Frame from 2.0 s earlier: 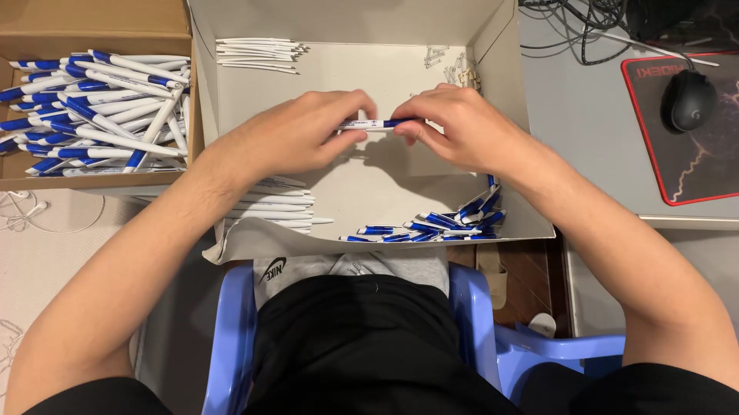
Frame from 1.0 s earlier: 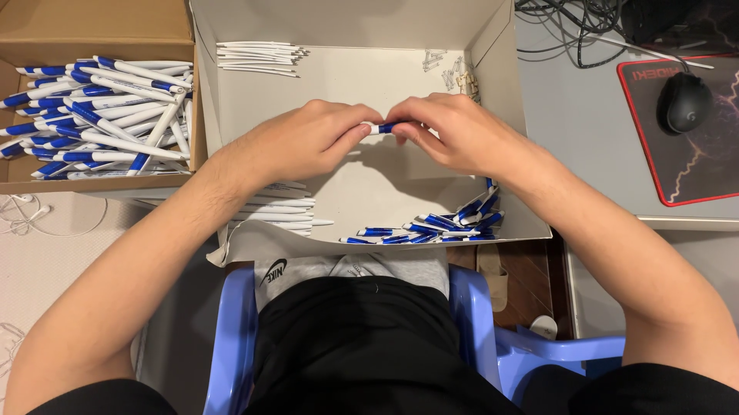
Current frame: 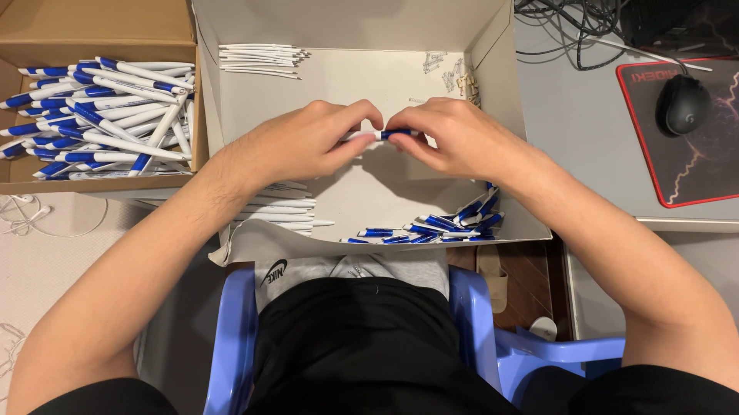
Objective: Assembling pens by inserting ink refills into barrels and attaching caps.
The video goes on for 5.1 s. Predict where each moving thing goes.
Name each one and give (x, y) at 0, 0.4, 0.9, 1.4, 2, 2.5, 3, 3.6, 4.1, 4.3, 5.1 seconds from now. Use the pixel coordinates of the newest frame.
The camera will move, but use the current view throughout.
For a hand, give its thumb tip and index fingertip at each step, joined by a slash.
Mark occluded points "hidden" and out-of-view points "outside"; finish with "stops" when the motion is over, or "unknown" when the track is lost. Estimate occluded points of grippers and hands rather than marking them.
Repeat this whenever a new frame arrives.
white and blue pen: (363, 135) (363, 140) (363, 138) (360, 140) (363, 137) (363, 130) (363, 129) (369, 116) (189, 42) (51, 20) hidden
left hand: (363, 142)/(368, 137) (369, 145)/(367, 146) (371, 144)/(371, 138) (367, 136)/(367, 146) (372, 151)/(370, 137) (368, 133)/(377, 124) (369, 133)/(359, 143) (366, 127)/(380, 110) outside/(147, 26) (13, 16)/(46, 35) (117, 115)/(102, 100)
right hand: (396, 138)/(394, 137) (389, 143)/(394, 144) (394, 145)/(395, 132) (388, 160)/(394, 136) (396, 136)/(408, 151) (397, 130)/(407, 129) (398, 132)/(394, 127) (410, 111)/(426, 143) (417, 119)/(415, 131) (418, 118)/(416, 131) (439, 101)/(432, 110)

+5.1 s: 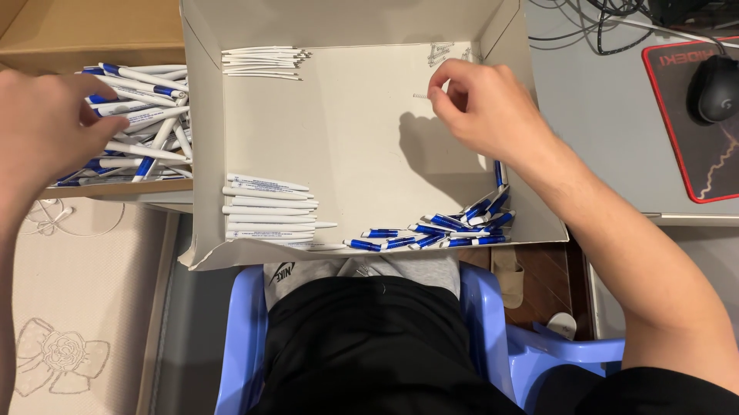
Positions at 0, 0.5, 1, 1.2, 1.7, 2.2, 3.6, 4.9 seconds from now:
thin white ink refill: (263, 75) (263, 75) (263, 75) (265, 73) (271, 90) (270, 95) (337, 129) (363, 117)
small metal spring: (421, 97) (421, 97) (421, 97) (422, 109) hidden hidden (406, 133) (390, 118)
left hand: (123, 118)/(108, 103) (261, 152)/(265, 155) (241, 75)/(257, 81) (250, 71)/(263, 79) (279, 79)/(274, 86) (275, 95)/(283, 99) (344, 130)/(353, 134) (356, 131)/(367, 105)
right hand: (442, 95)/(435, 104) (433, 120)/(428, 118) (434, 138)/(431, 115) (436, 134)/(425, 119) (441, 131)/(443, 136) (431, 128)/(442, 133) (415, 128)/(428, 142) (406, 118)/(405, 120)

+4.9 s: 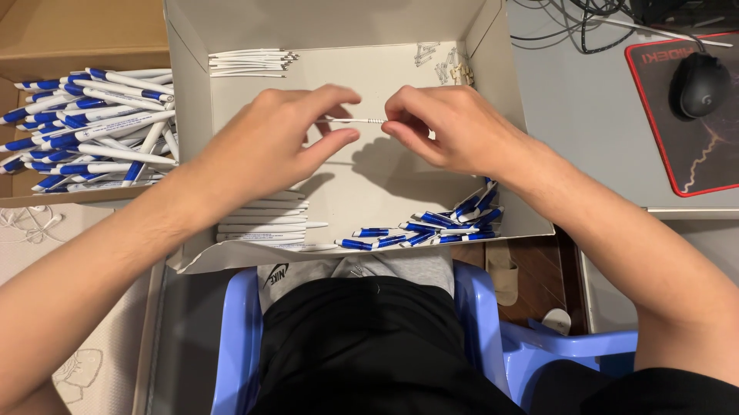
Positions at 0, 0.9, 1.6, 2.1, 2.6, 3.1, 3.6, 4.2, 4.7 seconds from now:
white pen barrel: (260, 184) (260, 184) (264, 183) (310, 87) (340, 116) (348, 121) (284, 82) (259, 75) (342, 103)
thin white ink refill: (350, 120) (348, 114) (375, 84) (433, 66) (441, 81) (410, 92) hidden hidden hidden
small metal spring: (376, 121) hidden hidden (396, 101) (389, 100) hidden hidden hidden hidden
blue pen cap with white clip: hidden hidden hidden hidden hidden hidden hidden (459, 202) (422, 130)
left hand: (344, 134)/(356, 109) (341, 124)/(336, 81) (264, 179)/(267, 185) (292, 109)/(288, 81) (326, 129)/(343, 118) (332, 139)/(344, 132) (279, 105)/(288, 104) (274, 95)/(265, 88) (369, 136)/(347, 106)
right hand: (394, 121)/(393, 122) (391, 120)/(382, 122) (403, 108)/(405, 114) (408, 92)/(405, 96) (399, 96)/(395, 94) (386, 106)/(372, 93) (436, 165)/(445, 168) (456, 219)/(455, 204) (419, 124)/(420, 125)

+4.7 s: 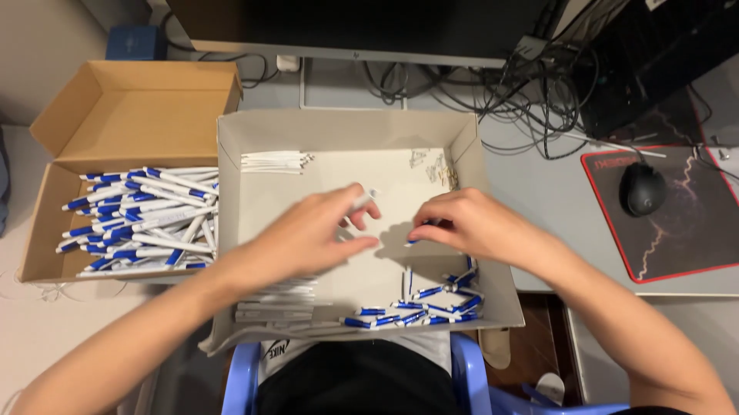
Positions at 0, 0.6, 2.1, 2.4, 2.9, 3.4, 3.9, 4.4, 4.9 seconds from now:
white pen barrel: (352, 209) (359, 186) (312, 183) (313, 187) (317, 186) (315, 186) (320, 190) stops
blue pen cap with white clip: (416, 239) (370, 212) (340, 208) (341, 210) (346, 213) (353, 209) stops
left hand: (375, 250)/(359, 226) (357, 225)/(352, 211) (323, 225)/(311, 211) (324, 228)/(312, 216) (330, 226)/(316, 215) (335, 220)/(332, 210) (335, 227)/(334, 214) (337, 228)/(324, 219) (337, 228)/(322, 219)
right hand: (413, 235)/(415, 234) (393, 204)/(386, 192) (443, 183)/(454, 186) (442, 188)/(454, 192) (410, 195)/(411, 191) (388, 187)/(364, 176) (372, 200)/(364, 202) (366, 202)/(364, 204) (366, 202)/(362, 202)

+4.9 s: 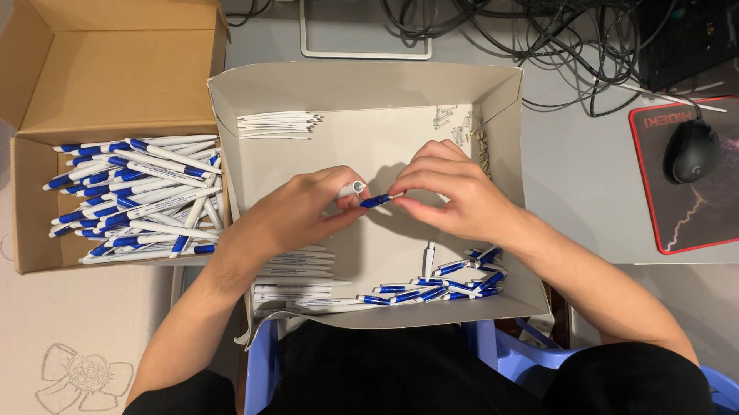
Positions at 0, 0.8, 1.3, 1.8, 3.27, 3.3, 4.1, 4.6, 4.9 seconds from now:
white pen barrel: (345, 191) (348, 190) (353, 190) (353, 194) (372, 218) (369, 221) (357, 223) (357, 222) (366, 233)
blue pen cap with white clip: (376, 201) (409, 190) (412, 185) (406, 189) (421, 216) (424, 217) (405, 216) (408, 218) (412, 233)
left hand: (357, 216)/(342, 210) (362, 204)/(348, 202) (358, 198)/(367, 186) (362, 203)/(367, 193) (391, 227)/(392, 213) (390, 227)/(390, 215) (380, 230)/(384, 212) (383, 229)/(378, 217) (391, 243)/(398, 216)
right hand: (394, 195)/(390, 195) (409, 195)/(409, 187) (413, 186)/(398, 182) (407, 189)/(390, 184) (414, 224)/(410, 208) (414, 227)/(408, 208) (417, 220)/(408, 210) (411, 228)/(399, 215) (415, 217)/(420, 259)

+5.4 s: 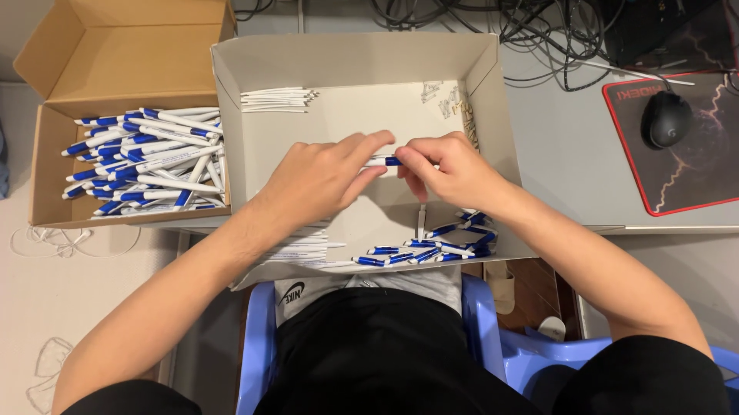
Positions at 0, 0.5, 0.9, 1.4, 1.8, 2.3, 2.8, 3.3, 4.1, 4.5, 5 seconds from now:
white pen barrel: (356, 163) (358, 164) (358, 158) (329, 149) (102, 166) hidden hidden hidden hidden hidden hidden
blue pen cap with white clip: (397, 161) (399, 164) (401, 152) (371, 146) (84, 108) hidden hidden hidden hidden hidden hidden
thin white ink refill: hidden hidden hidden hidden (276, 116) (276, 116) (276, 116) (276, 116) (309, 120) (354, 158) (372, 139)
left hand: (378, 169)/(389, 137) (379, 172)/(383, 150) (366, 161)/(379, 155) (332, 158)/(344, 139) (94, 123)/(97, 114) (131, 151)/(112, 151) (286, 178)/(279, 174) (274, 115)/(272, 111) (306, 118)/(308, 117) (359, 157)/(358, 149) (353, 145)/(352, 125)
right hand: (399, 151)/(399, 179) (400, 148)/(402, 173) (402, 155)/(394, 148) (412, 149)/(398, 123) (471, 120)/(469, 117) (497, 115)/(484, 126) (477, 119)/(463, 124) (455, 120)/(459, 121) (431, 121)/(447, 120) (393, 156)/(386, 152) (416, 139)/(416, 139)

